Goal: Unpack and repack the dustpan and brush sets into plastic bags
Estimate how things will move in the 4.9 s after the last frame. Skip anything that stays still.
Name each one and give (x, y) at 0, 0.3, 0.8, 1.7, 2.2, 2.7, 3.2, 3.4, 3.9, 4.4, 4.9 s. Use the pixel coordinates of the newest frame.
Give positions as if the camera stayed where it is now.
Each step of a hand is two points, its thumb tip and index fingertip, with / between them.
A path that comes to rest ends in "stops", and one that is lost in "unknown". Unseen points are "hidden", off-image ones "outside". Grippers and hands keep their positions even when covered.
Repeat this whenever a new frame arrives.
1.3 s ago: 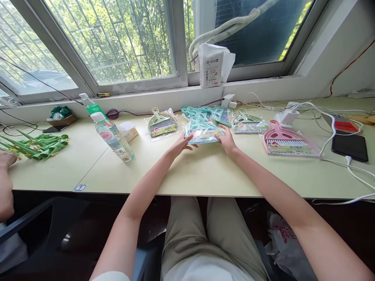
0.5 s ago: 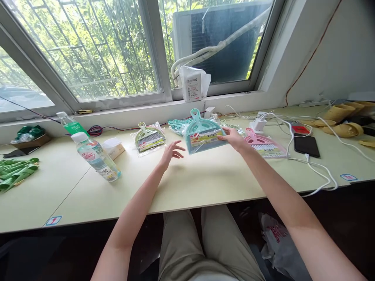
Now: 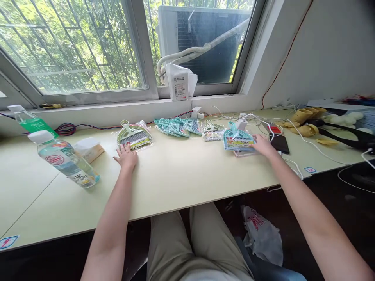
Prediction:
green dustpan: (134, 136) (139, 141) (144, 146) (170, 141) (170, 145) (182, 142) (174, 147) (171, 150) (177, 158) (161, 153) (160, 158)
green brush with gray bristles: (134, 137) (140, 142) (145, 147) (171, 143) (171, 146) (183, 143) (173, 149) (171, 152) (176, 159) (204, 149) (201, 156)
colorful paper label: (139, 143) (144, 145) (147, 152) (176, 149) (174, 150) (187, 144) (184, 154) (201, 145) (198, 151) stops
clear plastic bag: (136, 139) (142, 144) (146, 149) (172, 146) (170, 146) (120, 141) (126, 147) stops
left hand: (134, 152)/(130, 146) (133, 147)/(133, 148) (136, 149)/(133, 147) (164, 159)/(161, 136) (153, 140)/(162, 144) (119, 148)/(100, 143) (163, 144)/(166, 146) (159, 143)/(164, 146) (169, 145)/(172, 153) (150, 146)/(151, 152) (146, 153)/(147, 152)
right hand: (249, 143)/(250, 137) (217, 135)/(211, 131) (174, 160)/(167, 159) (181, 145)/(188, 142) (178, 147)/(182, 145) (191, 144)/(194, 142) (186, 151)/(186, 148) (204, 144)/(203, 140) (176, 149)/(176, 149) (197, 137)/(196, 144) (202, 145)/(202, 146)

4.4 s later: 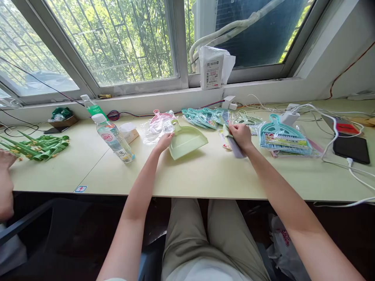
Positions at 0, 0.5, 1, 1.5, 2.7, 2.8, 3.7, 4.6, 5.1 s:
green dustpan: (187, 141) (185, 146) (190, 149) (208, 162) (192, 140) (192, 140) (197, 141) (202, 140) (200, 142)
green brush with gray bristles: (234, 142) (228, 150) (208, 149) (207, 161) (193, 142) (193, 142) (198, 141) (202, 140) (201, 142)
colorful paper label: (226, 146) (226, 146) (226, 146) (226, 146) (217, 143) (217, 144) (203, 145) stops
left hand: (176, 134)/(177, 140) (173, 141)/(174, 140) (186, 134)/(191, 136) (203, 147)/(205, 146) (188, 142)/(187, 133) (189, 142)/(186, 134) (199, 148)/(195, 136) (170, 137)/(170, 141) (171, 141)/(169, 137)
right hand: (226, 128)/(224, 136) (231, 138)/(230, 140) (215, 133)/(212, 134) (204, 147)/(203, 149) (219, 142)/(219, 137) (219, 142)/(221, 135) (205, 147)/(207, 136) (208, 142)/(209, 139) (205, 143)/(207, 140)

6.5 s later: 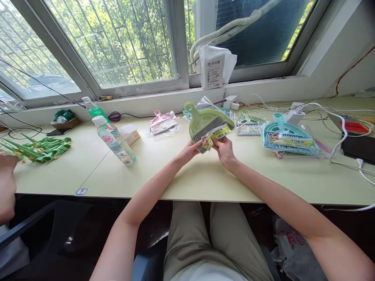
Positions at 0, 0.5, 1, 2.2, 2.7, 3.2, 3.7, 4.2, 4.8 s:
green dustpan: (209, 126) (210, 126) (201, 125) (207, 130) (206, 124) (280, 125) (281, 129) stops
green brush with gray bristles: (209, 126) (210, 126) (201, 126) (207, 131) (206, 125) (280, 127) (281, 130) stops
colorful paper label: (214, 136) (214, 135) (205, 136) (209, 137) (206, 135) (283, 138) stops
clear plastic bag: (208, 121) (211, 122) (203, 124) (207, 132) (207, 127) (281, 129) (282, 133) stops
pink dustpan: (163, 123) (163, 123) (163, 123) (163, 123) (163, 123) (163, 123) (161, 124) (181, 157) (201, 157)
pink brush with white bristles: (164, 123) (164, 123) (164, 123) (164, 123) (164, 123) (164, 123) (162, 125) (181, 156) (201, 156)
colorful paper label: hidden hidden hidden hidden hidden hidden hidden (189, 162) (206, 161)
clear plastic bag: (165, 126) (165, 126) (165, 126) (165, 126) (165, 126) (165, 126) (162, 126) (183, 157) (204, 162)
left hand: (202, 140)/(204, 136) (209, 147)/(210, 142) (194, 136)/(192, 132) (197, 143)/(197, 133) (190, 132)/(193, 137) (178, 135)/(181, 136) (167, 140)/(167, 136) (199, 172)/(208, 170) (201, 147)/(200, 134)
right hand: (211, 136)/(214, 136) (212, 136)/(215, 135) (214, 128)/(209, 135) (217, 135)/(220, 128) (215, 133)/(225, 126) (293, 133)/(305, 124) (203, 149)/(196, 148) (202, 150)/(195, 147) (210, 141)/(212, 143)

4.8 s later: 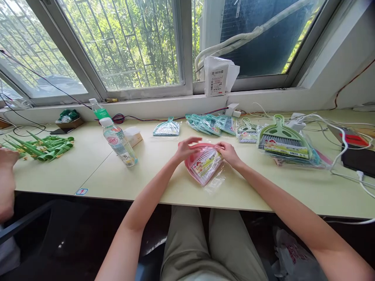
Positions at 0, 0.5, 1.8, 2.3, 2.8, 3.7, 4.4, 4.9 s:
pink dustpan: (203, 162) (203, 149) (209, 145) (210, 141) (198, 144) (191, 151) (188, 150) (199, 159)
pink brush with white bristles: (203, 162) (202, 150) (209, 145) (211, 142) (198, 146) (223, 151) (224, 156) (205, 157)
colorful paper label: (208, 166) (207, 157) (217, 150) (217, 148) (229, 150) hidden hidden hidden
clear plastic bag: (207, 167) (208, 156) (202, 144) (165, 134) stops
left hand: (204, 152)/(203, 139) (193, 141)/(191, 139) (185, 140)/(184, 134) (175, 132)/(168, 124) (185, 134)/(190, 137) (183, 142)/(185, 145) (177, 144)/(177, 144) (201, 146)/(201, 143)
right hand: (213, 147)/(214, 148) (226, 135)/(224, 136) (218, 143)/(221, 140) (220, 142)/(222, 139) (231, 141)/(232, 131) (218, 139)/(219, 140) (221, 144)/(222, 145) (206, 141)/(209, 143)

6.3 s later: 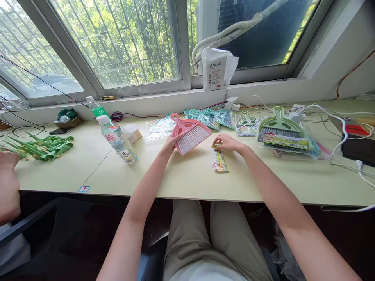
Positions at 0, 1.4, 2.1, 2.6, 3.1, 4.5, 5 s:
pink dustpan: (189, 134) (194, 131) (204, 133) (201, 138) (201, 140) (199, 135) (199, 131)
pink brush with white bristles: (190, 136) (195, 132) (205, 134) (201, 138) (201, 140) (200, 135) (199, 132)
colorful paper label: (219, 158) (200, 140) (209, 139) (205, 142) (206, 142) (205, 141) (203, 136)
clear plastic bag: (159, 132) (159, 132) (160, 135) (162, 140) (163, 137) (173, 122) (190, 120)
left hand: (185, 133)/(185, 128) (193, 139)/(189, 129) (171, 134)/(172, 142) (175, 142)/(174, 142) (173, 139)/(172, 135) (176, 127)/(178, 128) (177, 123)/(173, 119)
right hand: (214, 150)/(214, 147) (205, 134)/(210, 132) (207, 139)/(209, 137) (205, 142)/(205, 139) (208, 144)/(207, 139) (202, 140)/(204, 137) (202, 138)/(204, 137)

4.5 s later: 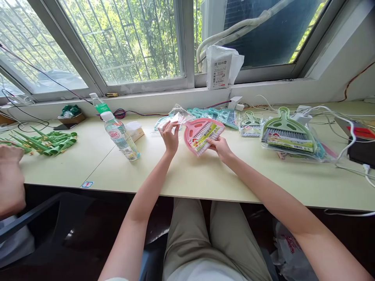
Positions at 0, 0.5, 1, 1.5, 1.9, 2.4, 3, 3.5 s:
pink dustpan: (202, 134) (202, 130) (211, 123) (207, 125) (204, 124) (206, 124) (209, 122) (207, 125)
pink brush with white bristles: (203, 134) (202, 131) (211, 124) (208, 127) stops
colorful paper label: (207, 140) (206, 135) (216, 133) (212, 136) stops
clear plastic bag: (177, 119) (194, 119) (213, 122) (209, 125) (207, 126) (208, 125) (210, 124) (210, 128)
left hand: (179, 125)/(181, 127) (180, 121)/(176, 118) (211, 154)/(215, 152) (207, 141)/(197, 122) (201, 135)/(189, 120) (201, 136)/(192, 120) (203, 138)/(194, 119) (204, 141)/(201, 128)
right hand: (205, 139)/(207, 137) (205, 138)/(207, 136) (215, 132)/(219, 128) (209, 136)/(212, 134) (207, 137)/(208, 134) (209, 136)/(210, 134) (224, 121)/(213, 129) (209, 134)/(212, 133)

